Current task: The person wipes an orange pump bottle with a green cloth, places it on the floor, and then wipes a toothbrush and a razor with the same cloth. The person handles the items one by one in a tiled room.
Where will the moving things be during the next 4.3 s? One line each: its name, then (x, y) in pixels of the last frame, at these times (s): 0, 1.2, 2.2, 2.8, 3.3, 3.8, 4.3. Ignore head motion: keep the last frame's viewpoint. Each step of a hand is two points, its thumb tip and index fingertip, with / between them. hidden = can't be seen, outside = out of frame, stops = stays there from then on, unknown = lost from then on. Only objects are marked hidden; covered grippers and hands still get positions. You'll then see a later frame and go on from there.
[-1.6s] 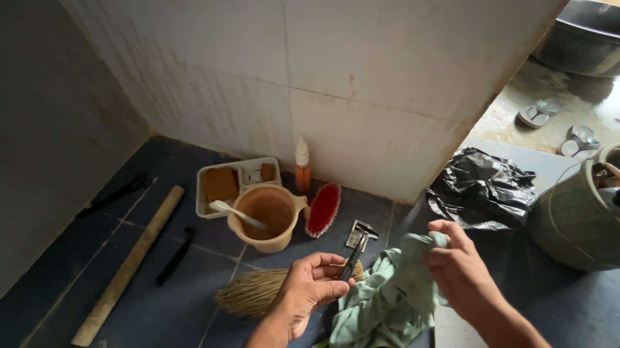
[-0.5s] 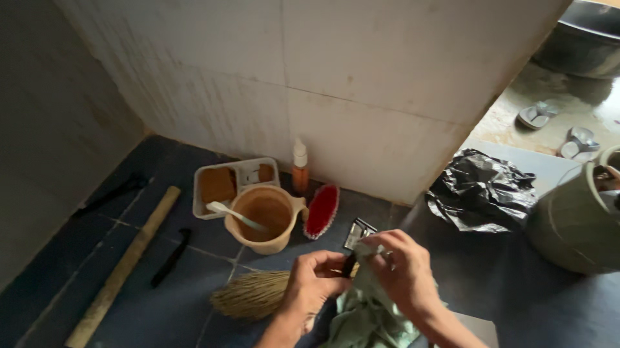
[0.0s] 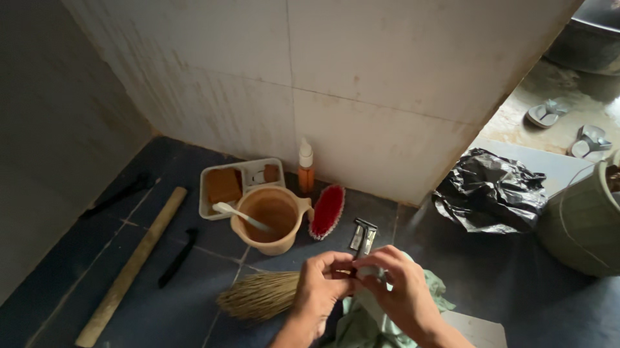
black razor: (359, 249) (350, 241) (337, 265) (337, 263) (336, 258) stops
left hand: (359, 282)/(356, 260) (344, 262)/(349, 242) (360, 277)/(356, 260) (357, 271)/(354, 257) (357, 268)/(354, 253) stops
right hand: (362, 278)/(361, 264) (365, 280)/(352, 254) (379, 281)/(381, 264) (399, 263)/(394, 246) (399, 256)/(384, 258) (392, 262)/(383, 257) (389, 264)/(384, 260)

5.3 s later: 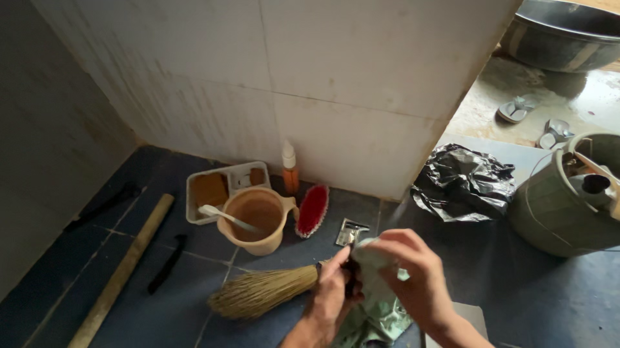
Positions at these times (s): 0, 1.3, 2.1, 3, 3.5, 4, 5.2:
left hand: (346, 270)/(359, 250) (338, 287)/(350, 266) (358, 269)/(356, 279) (356, 270)/(354, 288) (357, 274)/(363, 280) (358, 274)/(368, 275) (354, 276)/(361, 290)
right hand: (382, 271)/(371, 247) (382, 236)/(364, 234) (356, 255)/(354, 251) (407, 247)/(389, 243) (387, 263)/(375, 249) (371, 282)/(368, 270) (382, 282)/(363, 252)

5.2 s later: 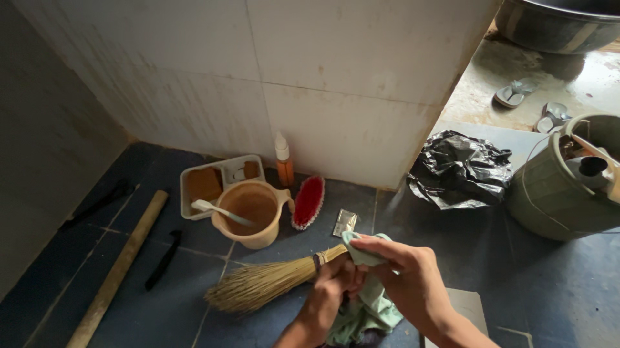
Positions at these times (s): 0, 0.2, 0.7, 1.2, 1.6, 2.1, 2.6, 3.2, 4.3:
black razor: (350, 254) (350, 253) (337, 269) (343, 288) (334, 268) (337, 277) (337, 274) (345, 268) (347, 243)
light green cloth: (368, 298) (369, 295) (376, 280) (372, 298) (366, 296) (364, 293) (368, 287) (368, 293) (367, 298)
left hand: (347, 265)/(353, 279) (347, 264)/(351, 274) (329, 253)/(343, 271) (345, 257)/(347, 275) (331, 244)/(338, 256) (343, 259)/(343, 274) (337, 255)/(339, 272) (345, 258)/(340, 275) (349, 252)/(349, 227)
right hand: (374, 270)/(355, 241) (375, 267)/(370, 248) (391, 240)/(377, 218) (375, 265)/(362, 236) (377, 280)/(369, 254) (372, 273)/(357, 224) (378, 284)/(365, 259) (369, 267)/(357, 234) (359, 253)/(356, 237)

